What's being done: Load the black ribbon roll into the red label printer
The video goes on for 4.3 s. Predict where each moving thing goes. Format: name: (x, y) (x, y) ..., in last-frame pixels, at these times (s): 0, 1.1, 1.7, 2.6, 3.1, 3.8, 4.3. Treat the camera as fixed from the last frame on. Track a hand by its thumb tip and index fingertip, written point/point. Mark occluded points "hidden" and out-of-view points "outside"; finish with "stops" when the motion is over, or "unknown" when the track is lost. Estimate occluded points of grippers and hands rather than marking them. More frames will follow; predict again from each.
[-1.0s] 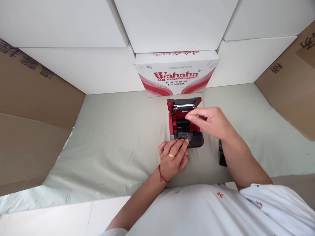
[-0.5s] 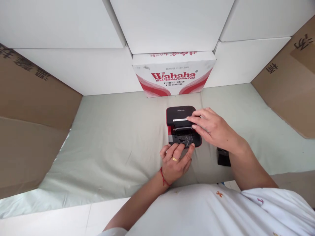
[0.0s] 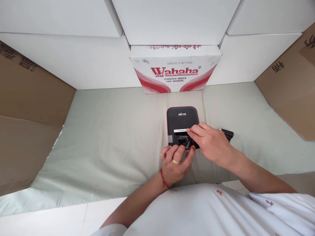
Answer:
black ribbon roll: (182, 140) (183, 139) (182, 130) (207, 139) (199, 157) stops
black ribbon roll with white core: (227, 136) (227, 136) (227, 136) (227, 136) (224, 145) (213, 139) (182, 131)
left hand: (186, 152)/(194, 148) (171, 136)/(157, 119) (169, 135)/(163, 128) (167, 135)/(165, 134) (168, 136)/(165, 134) (166, 137)/(165, 135) (178, 153)/(183, 146)
right hand: (200, 135)/(188, 135) (192, 152)/(176, 152) (191, 123)/(184, 124) (212, 130)/(208, 127) (225, 136)/(220, 133) (212, 136)/(205, 132) (183, 122)/(178, 117)

